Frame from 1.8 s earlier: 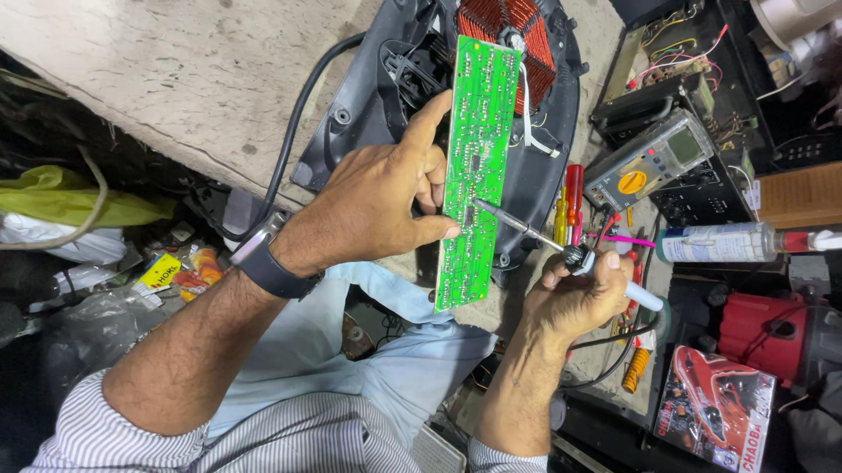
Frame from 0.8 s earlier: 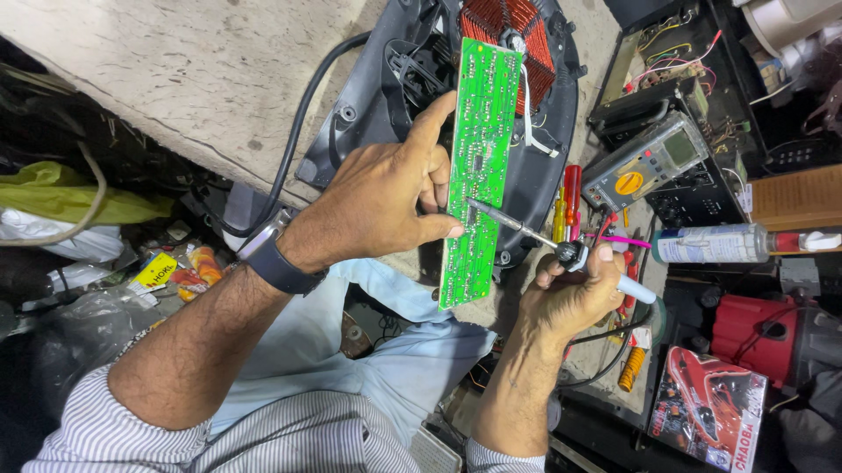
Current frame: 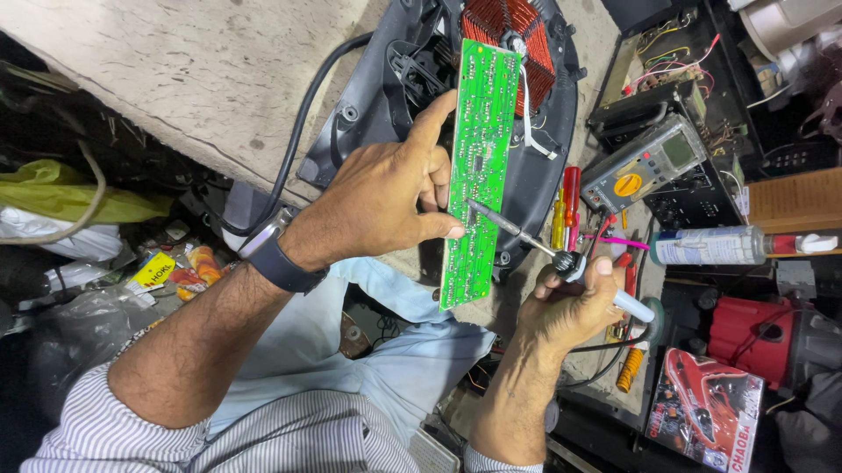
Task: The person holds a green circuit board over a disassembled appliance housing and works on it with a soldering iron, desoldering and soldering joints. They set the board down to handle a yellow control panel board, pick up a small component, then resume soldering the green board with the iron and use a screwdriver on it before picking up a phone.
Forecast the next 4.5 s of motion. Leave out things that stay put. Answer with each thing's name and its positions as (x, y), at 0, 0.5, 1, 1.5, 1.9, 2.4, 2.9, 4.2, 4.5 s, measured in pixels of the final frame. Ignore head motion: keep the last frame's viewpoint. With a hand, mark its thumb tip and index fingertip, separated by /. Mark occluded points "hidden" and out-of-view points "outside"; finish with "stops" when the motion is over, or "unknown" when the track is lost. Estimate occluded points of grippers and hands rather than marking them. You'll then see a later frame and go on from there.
right hand: (610, 263)/(594, 278) (613, 266)/(593, 284) (615, 268)/(594, 288) (611, 265)/(595, 281) (617, 261)/(594, 278) (611, 257)/(589, 269) stops

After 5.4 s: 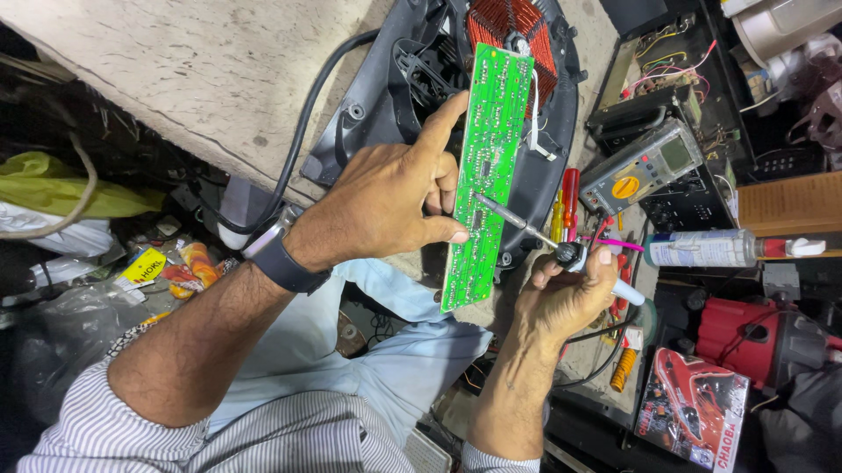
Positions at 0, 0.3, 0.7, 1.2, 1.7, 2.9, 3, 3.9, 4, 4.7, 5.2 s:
soldering iron with pale blue handle: (570, 254) (570, 253) (570, 250) (569, 251) (576, 258) (555, 286) (553, 287) (539, 300) (537, 300) (538, 296) (654, 345)
right hand: (610, 253)/(589, 262) (609, 252)/(588, 263) (612, 249)/(590, 262) (609, 251)/(589, 258) (621, 260)/(594, 266) (569, 305)/(588, 289) (565, 308)/(585, 291) (539, 317)/(570, 306) (536, 317)/(567, 307) (546, 313)/(573, 298) (685, 372)/(672, 362)

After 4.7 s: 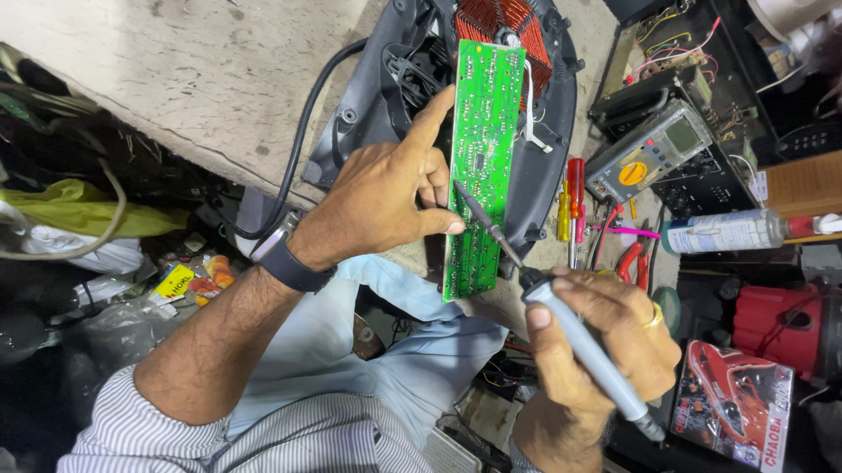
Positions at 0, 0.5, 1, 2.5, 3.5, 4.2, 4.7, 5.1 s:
green circuit board: (482, 169) (480, 170) (441, 163) (484, 169) (484, 167) (481, 168) (484, 166) (477, 166)
soldering iron with pale blue handle: (537, 285) (668, 334) (662, 387) (627, 299) (595, 217) (594, 181) (603, 188) (597, 210)
left hand: (459, 232)/(448, 83) (455, 232)/(447, 80) (422, 218)/(410, 195) (449, 219)/(454, 79) (447, 220)/(451, 75) (448, 217)/(448, 72) stops
right hand: (546, 301)/(572, 286) (701, 359)/(688, 351) (704, 402)/(676, 415) (676, 312)/(644, 308) (640, 206)/(621, 230) (633, 157)/(621, 188) (646, 166)/(634, 194) (641, 193)/(625, 222)

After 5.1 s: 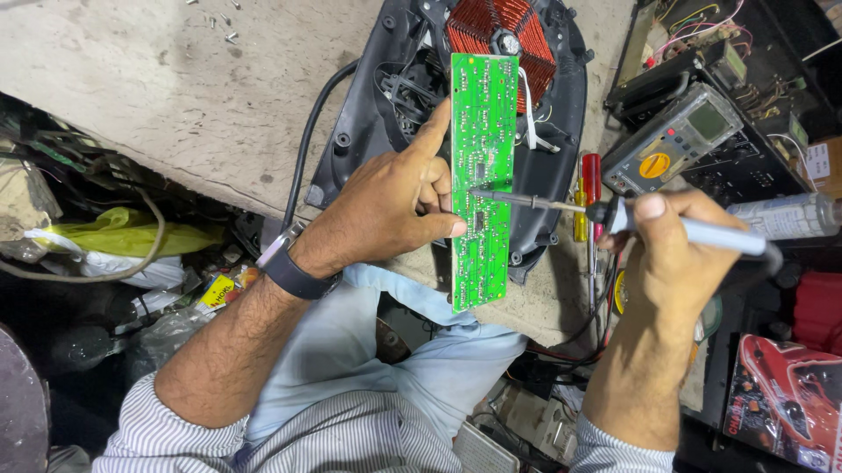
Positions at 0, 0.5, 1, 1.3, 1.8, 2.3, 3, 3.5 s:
green circuit board: (483, 180) (478, 179) (470, 179) (466, 181) (466, 178) (465, 178) stops
soldering iron with pale blue handle: (610, 214) (585, 274) (518, 340) (501, 344) (524, 353) (503, 339) (503, 331) (561, 358)
left hand: (459, 231)/(443, 92) (459, 238)/(438, 96) (448, 248)/(431, 117) (443, 248)/(426, 120) (443, 249)/(427, 121) (443, 248)/(424, 118) (444, 247)/(422, 115) (443, 245)/(421, 110)
right hand: (655, 196)/(641, 225) (629, 265)/(623, 308) (525, 356)/(532, 356) (507, 360)/(524, 361) (530, 369)/(544, 369) (503, 357)/(527, 355) (509, 348)/(525, 344) (591, 381)/(574, 372)

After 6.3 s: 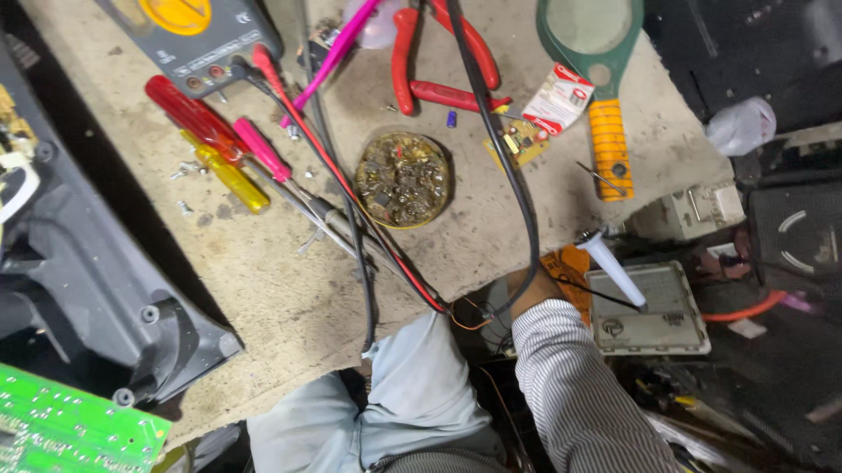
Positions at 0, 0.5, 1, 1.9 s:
right hand: (469, 187)/(476, 165) (475, 196)/(488, 168) (482, 222)/(501, 189) (532, 362)/(592, 311)

